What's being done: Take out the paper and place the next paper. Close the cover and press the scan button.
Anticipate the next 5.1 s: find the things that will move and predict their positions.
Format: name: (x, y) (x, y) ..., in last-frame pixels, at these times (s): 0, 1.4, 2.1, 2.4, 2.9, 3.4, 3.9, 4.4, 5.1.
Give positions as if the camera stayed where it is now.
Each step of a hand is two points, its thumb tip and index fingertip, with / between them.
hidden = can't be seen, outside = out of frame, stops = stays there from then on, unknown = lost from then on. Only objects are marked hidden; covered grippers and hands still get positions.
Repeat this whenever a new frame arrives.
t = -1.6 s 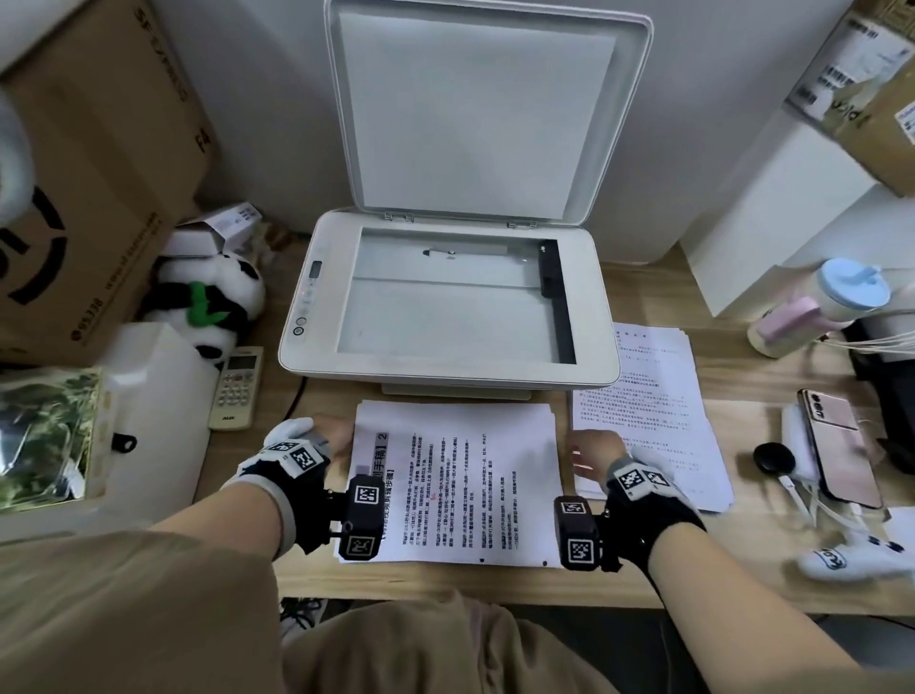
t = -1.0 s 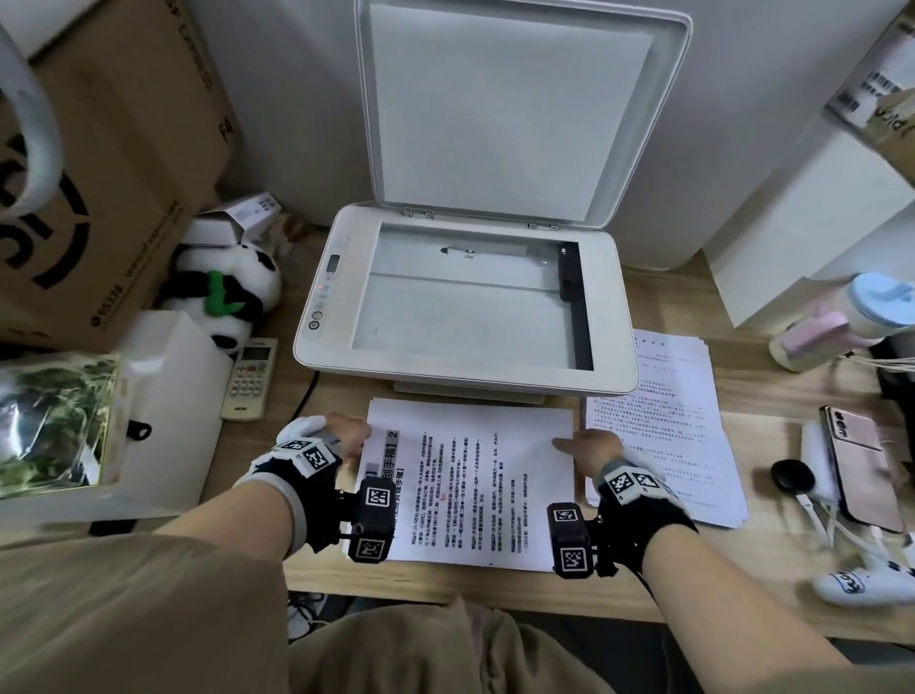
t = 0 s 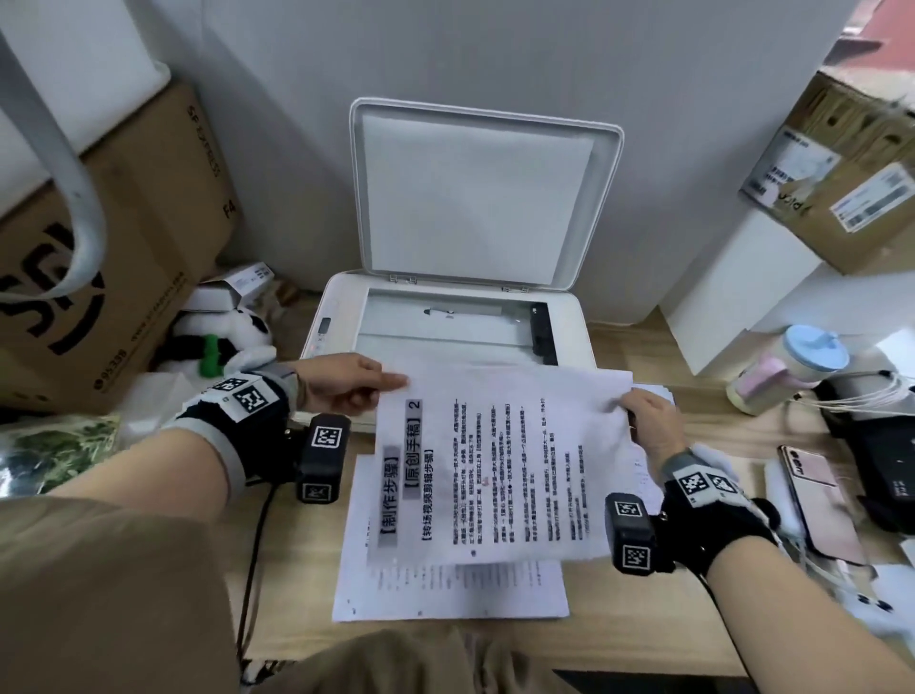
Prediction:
printed sheet with bold highlighted headings: (500, 462) (458, 352) (453, 353) (454, 353) (455, 355) (455, 355) hidden hidden hidden
white HP scanner lid: (480, 196) (480, 196) (480, 196) (480, 196) (480, 196) (483, 226) (462, 337) (458, 350) (458, 350)
left hand: (412, 385)/(374, 386) (367, 366)/(362, 360) (392, 369)/(381, 335) (394, 370)/(381, 337) (371, 232)/(337, 206) (326, 216)/(340, 216) (329, 323)/(336, 324) (309, 336)/(320, 339) (319, 344)/(316, 356)
right hand: (609, 400)/(615, 410) (554, 376)/(557, 374) (519, 378)/(535, 348) (518, 378)/(535, 348) (567, 325)/(566, 315) (597, 314)/(582, 316) (590, 354)/(593, 363) (598, 361)/(598, 364) (596, 378)/(594, 386)

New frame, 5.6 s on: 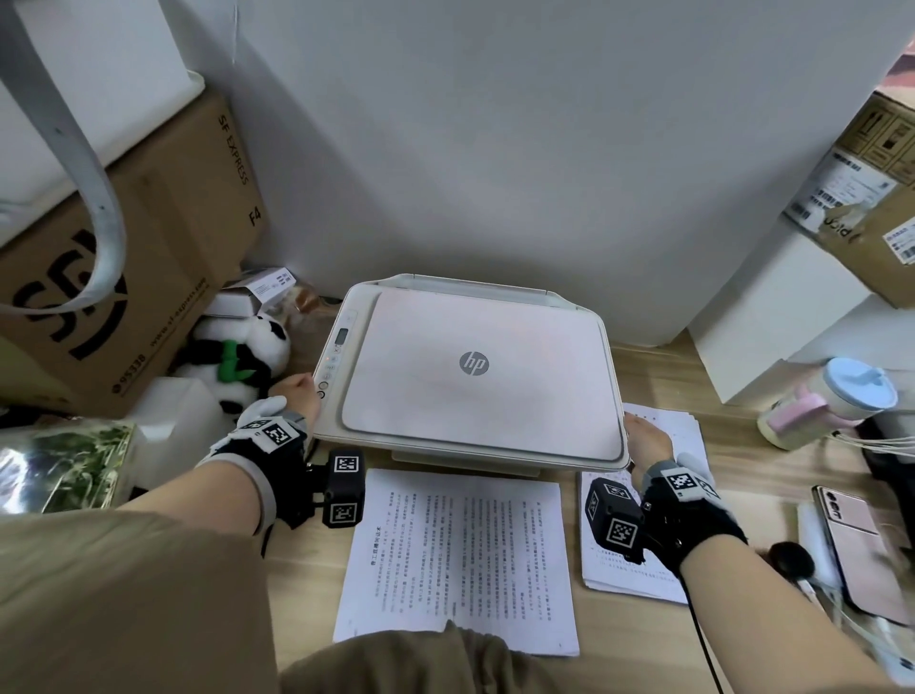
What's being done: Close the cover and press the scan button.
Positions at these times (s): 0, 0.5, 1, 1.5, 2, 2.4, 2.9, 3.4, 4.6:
white HP scanner lid: (475, 365) (475, 365) (475, 365) (475, 365) (475, 365) (475, 365) (475, 365) (476, 358) (506, 210)
left hand: (306, 379)/(318, 381) (300, 391)/(315, 375) (298, 394)/(310, 375) (298, 392)/(309, 375) (301, 396)/(308, 374) (300, 393)/(306, 377) (317, 365)/(317, 356) (353, 353)/(353, 355) (372, 259)/(366, 238)
right hand: (621, 418)/(616, 421) (630, 429)/(617, 416) (632, 429)/(623, 415) (627, 429)/(615, 415) (628, 430)/(616, 415) (627, 429)/(617, 415) (627, 428)/(621, 412) (639, 416)/(628, 409) (554, 374)/(562, 365)

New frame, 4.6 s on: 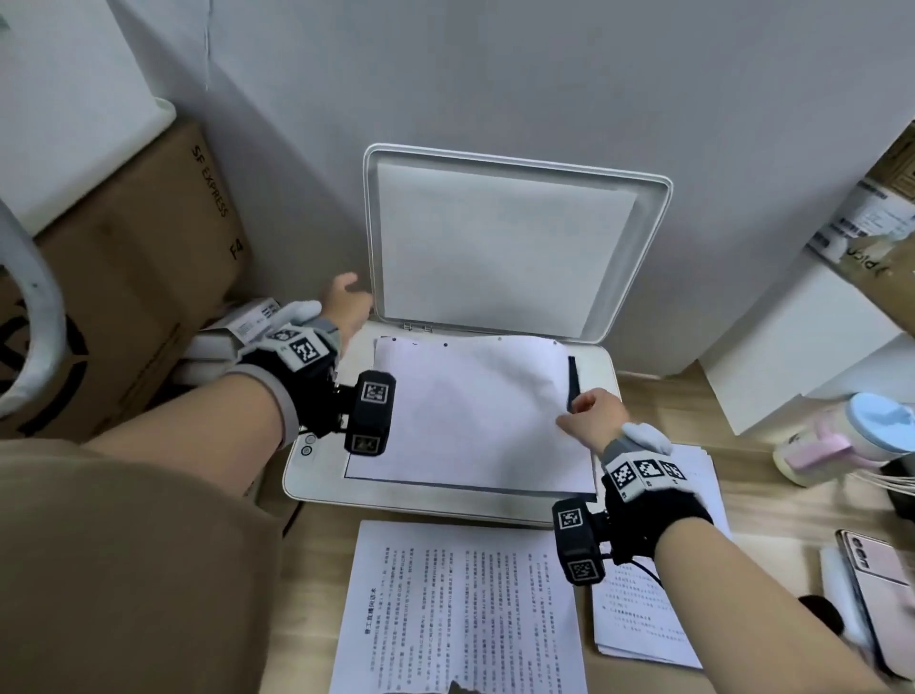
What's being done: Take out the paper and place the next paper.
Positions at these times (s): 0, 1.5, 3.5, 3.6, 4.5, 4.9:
printed sheet with bold highlighted headings: (470, 411) (503, 445) (671, 560) stops
printed sheet with plain text paragraphs: (462, 618) (462, 618) (462, 618) (462, 618) (474, 610) (482, 617)
left hand: (363, 301)/(356, 276) (404, 435)/(403, 408) unknown
right hand: (561, 420)/(569, 411) (617, 477)/(611, 473) (573, 585)/(579, 588) (564, 585)/(573, 589) (587, 593)/(587, 589) (578, 584)/(586, 583)

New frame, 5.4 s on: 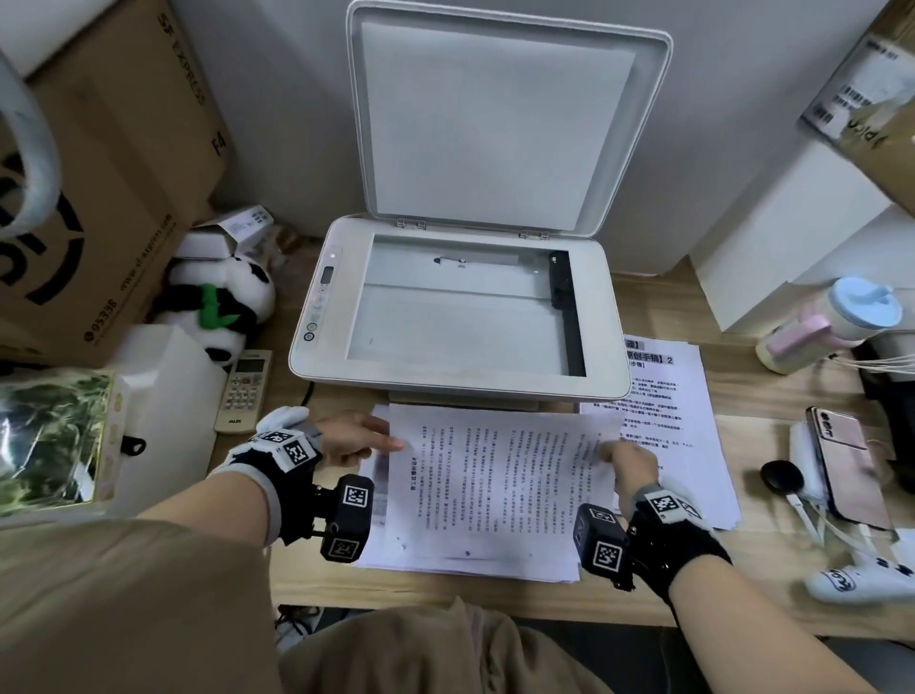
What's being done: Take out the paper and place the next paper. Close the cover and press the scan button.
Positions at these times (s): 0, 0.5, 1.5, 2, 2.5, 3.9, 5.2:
printed sheet with plain text paragraphs: (499, 489) (521, 364) (469, 307) (466, 303) (467, 308) (467, 309) hidden
white HP scanner lid: (499, 122) (499, 122) (499, 122) (499, 122) (499, 122) (498, 135) (470, 298)
left hand: (413, 450)/(397, 448) (407, 317)/(405, 324) (366, 317)/(363, 308) (384, 305)/(375, 287) (404, 321)/(394, 292) (340, 138)/(356, 140) (334, 300)/(337, 293)
right hand: (601, 452)/(600, 449) (639, 335)/(643, 332) (571, 334)/(579, 331) (568, 319)/(575, 309) (539, 338)/(555, 308) (617, 282)/(617, 276) (612, 330)/(614, 324)

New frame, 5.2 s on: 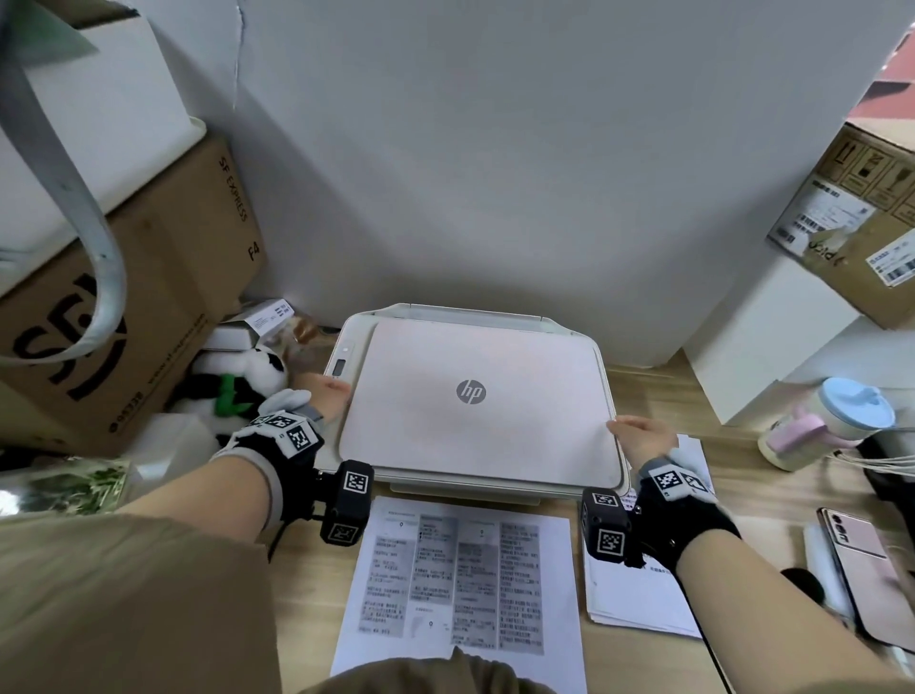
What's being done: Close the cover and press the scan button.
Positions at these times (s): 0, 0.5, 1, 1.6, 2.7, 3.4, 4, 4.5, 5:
right hand: (610, 425)/(612, 419) (617, 419)/(611, 423) (622, 429)/(617, 433) (626, 461)/(619, 455) (627, 463)/(617, 449) (624, 462)/(616, 448) (627, 464)/(618, 451) (627, 462)/(615, 450) (632, 452)/(617, 431)

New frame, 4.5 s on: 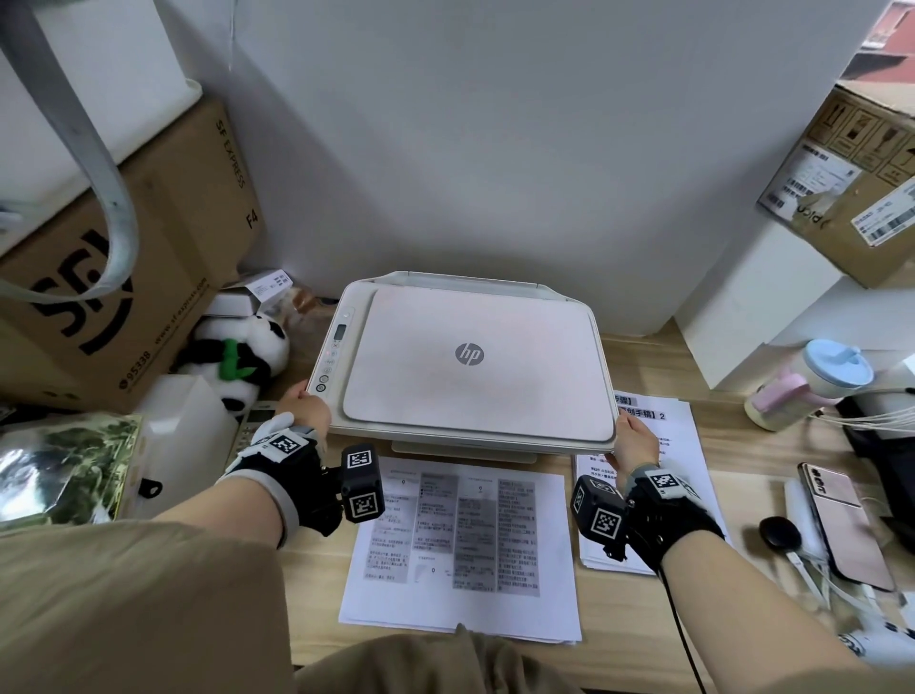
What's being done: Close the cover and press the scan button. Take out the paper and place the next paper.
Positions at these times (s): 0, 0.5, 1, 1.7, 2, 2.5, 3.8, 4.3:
printed sheet with plain text paragraphs: hidden hidden hidden (468, 365) (469, 367) (465, 363) (490, 382) (516, 376)
white HP scanner lid: (470, 355) (470, 355) (472, 348) (498, 220) (496, 211) stops
left hand: (309, 401)/(306, 387) (336, 356)/(344, 349) (356, 349)/(351, 356) (387, 203)/(393, 181) (390, 205)/(392, 170) (372, 318)/(378, 313) (379, 380)/(388, 349) (403, 364)/(408, 355)
right hand: (619, 418)/(608, 408) (624, 408)/(610, 390) (637, 389)/(629, 388) (579, 362)/(573, 350) (548, 362)/(560, 351) (544, 375)/(547, 371) (595, 383)/(584, 375) (598, 420)/(604, 433)

